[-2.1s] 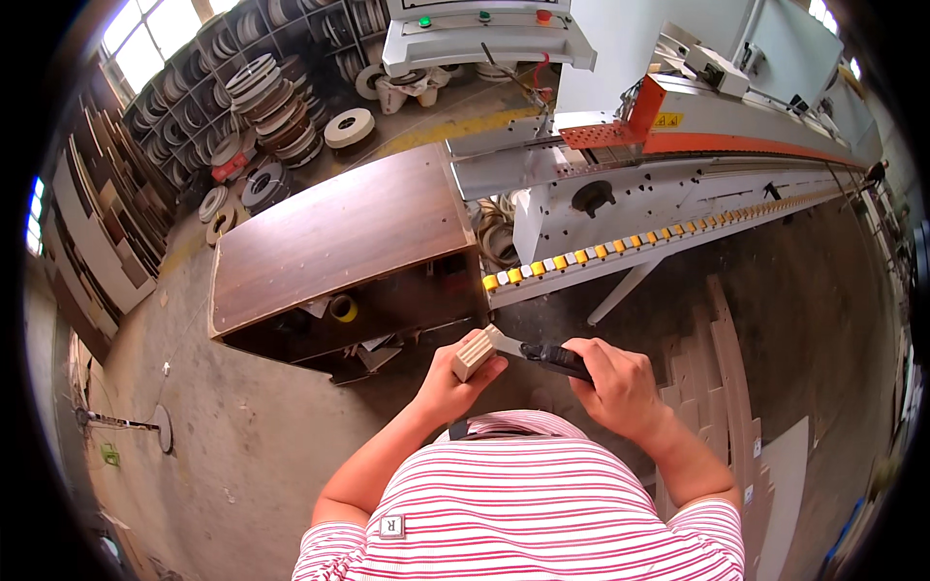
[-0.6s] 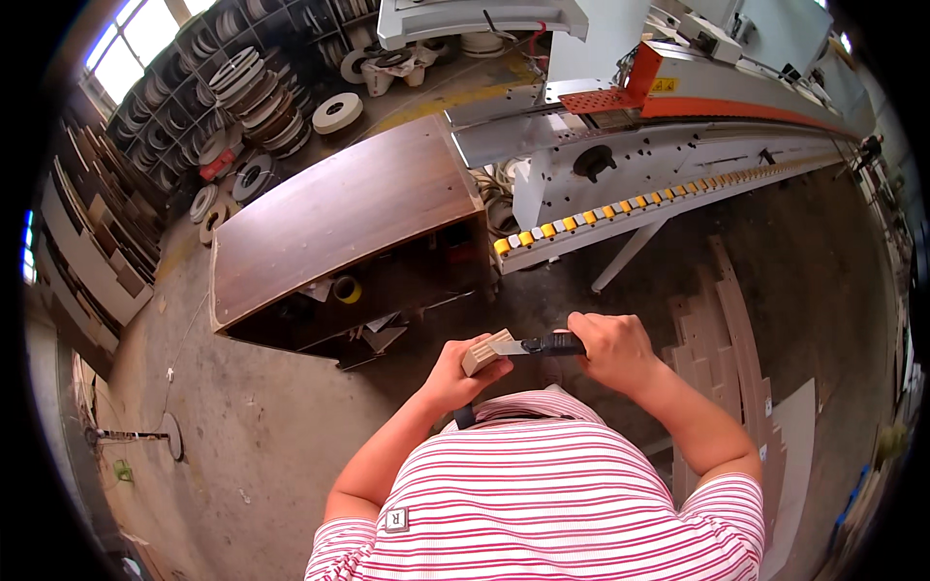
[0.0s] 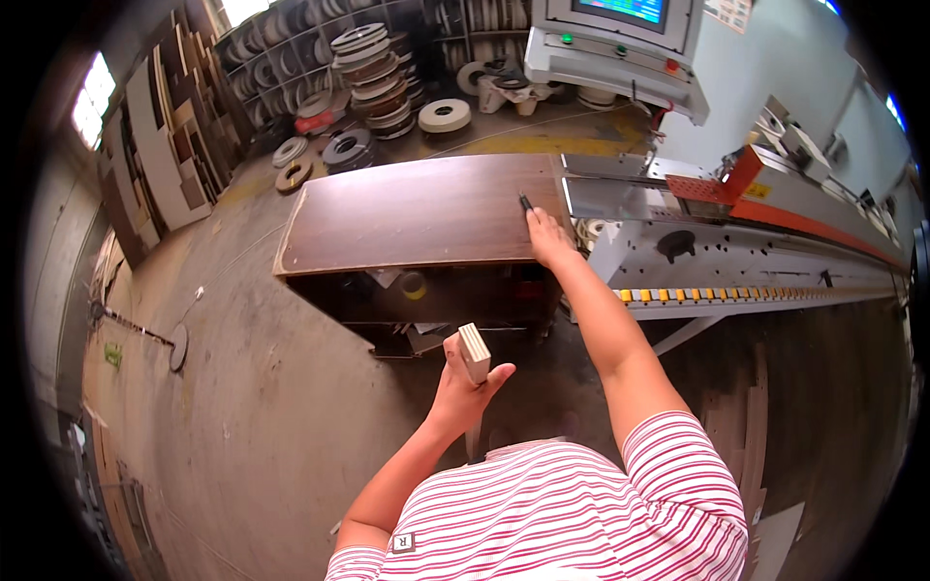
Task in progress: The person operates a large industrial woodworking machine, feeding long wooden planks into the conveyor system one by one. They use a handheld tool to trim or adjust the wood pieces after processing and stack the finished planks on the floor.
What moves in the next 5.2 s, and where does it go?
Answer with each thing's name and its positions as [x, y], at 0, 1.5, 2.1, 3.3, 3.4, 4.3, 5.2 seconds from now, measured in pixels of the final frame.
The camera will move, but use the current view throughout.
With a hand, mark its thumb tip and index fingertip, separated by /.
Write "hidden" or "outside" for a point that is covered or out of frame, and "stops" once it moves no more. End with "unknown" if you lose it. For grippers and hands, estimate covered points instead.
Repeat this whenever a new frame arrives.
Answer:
narrow brown wooden plank: [474, 375] [732, 352] [726, 316] [784, 363] [888, 321] stops
long brown wooden plank: hidden hidden hidden hidden hidden [846, 396] [800, 327]
left hand: [508, 369]/[468, 336] [696, 242]/[691, 244] [694, 224]/[699, 235] [720, 231]/[717, 234] [735, 241]/[730, 239] [781, 320]/[777, 332] [707, 245]/[682, 242]
right hand: [532, 241]/[530, 218] [737, 452]/[730, 464] [745, 392]/[740, 407] [771, 389]/[778, 381] [756, 418]/[764, 412] [772, 467]/[768, 480] [731, 465]/[724, 490]

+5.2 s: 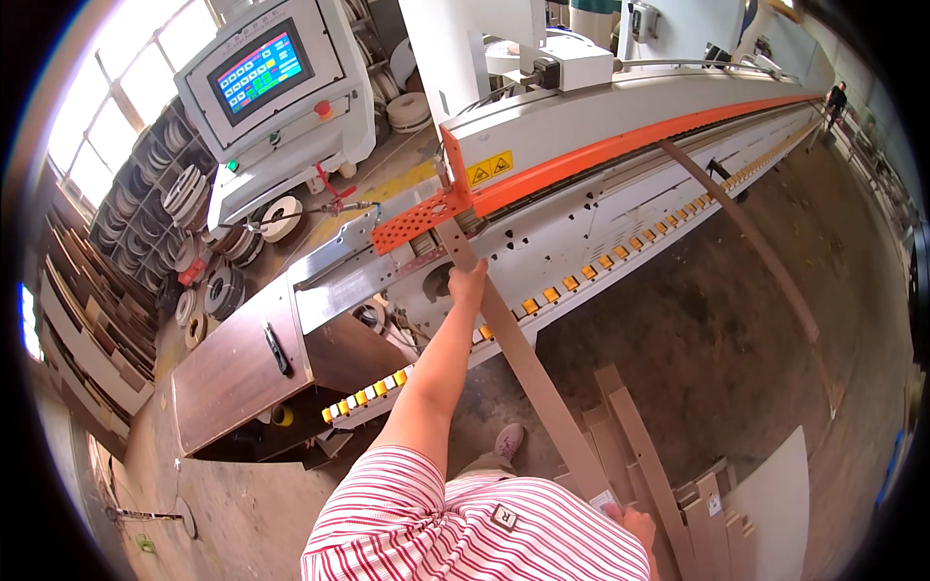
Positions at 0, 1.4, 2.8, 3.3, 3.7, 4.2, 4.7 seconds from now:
long brown wooden plank: [543, 395] [647, 371] [796, 349] stops
long brown wooden plank: hidden hidden [653, 491] [557, 437] [535, 403] [535, 379] [551, 358]
left hand: [486, 260]/[462, 269] [523, 229]/[513, 223] [510, 338]/[522, 346] [459, 268]/[460, 278] [477, 261]/[464, 268] [476, 255]/[455, 267] [489, 249]/[462, 261]
right hand: [606, 507]/[623, 524] [670, 455]/[674, 473] [615, 512]/[633, 495] [620, 529]/[633, 534] [592, 493]/[608, 504] [600, 488]/[617, 498] [616, 479]/[631, 490]

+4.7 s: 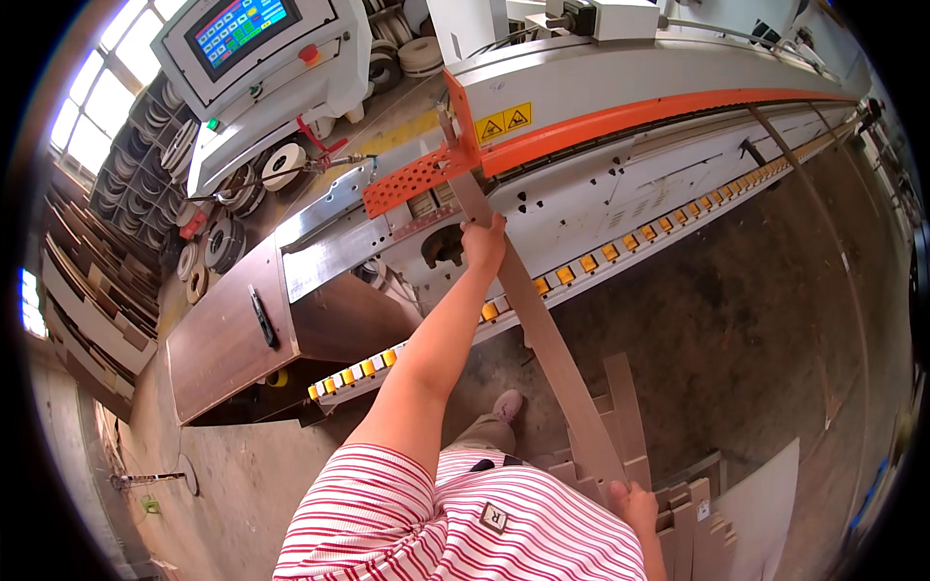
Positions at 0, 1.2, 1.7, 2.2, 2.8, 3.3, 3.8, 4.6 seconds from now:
long brown wooden plank: [561, 373] [839, 245] stops
long brown plank with drilled holes: hidden [635, 525] [626, 547] [554, 425] [545, 378] [540, 367] [553, 359] [709, 446]
left hand: [500, 214]/[468, 224] [575, 420]/[576, 417] [581, 343]/[582, 340] [506, 250]/[493, 247] [493, 233]/[458, 241] [487, 219]/[456, 230] [501, 213]/[472, 224] [534, 282]/[534, 259]
right hand: [612, 483]/[625, 492] [621, 489]/[640, 482] [604, 511]/[639, 490] [597, 567]/[605, 555] [603, 484]/[607, 492] [600, 471]/[604, 481] [620, 461]/[619, 474] [655, 566]/[665, 568]

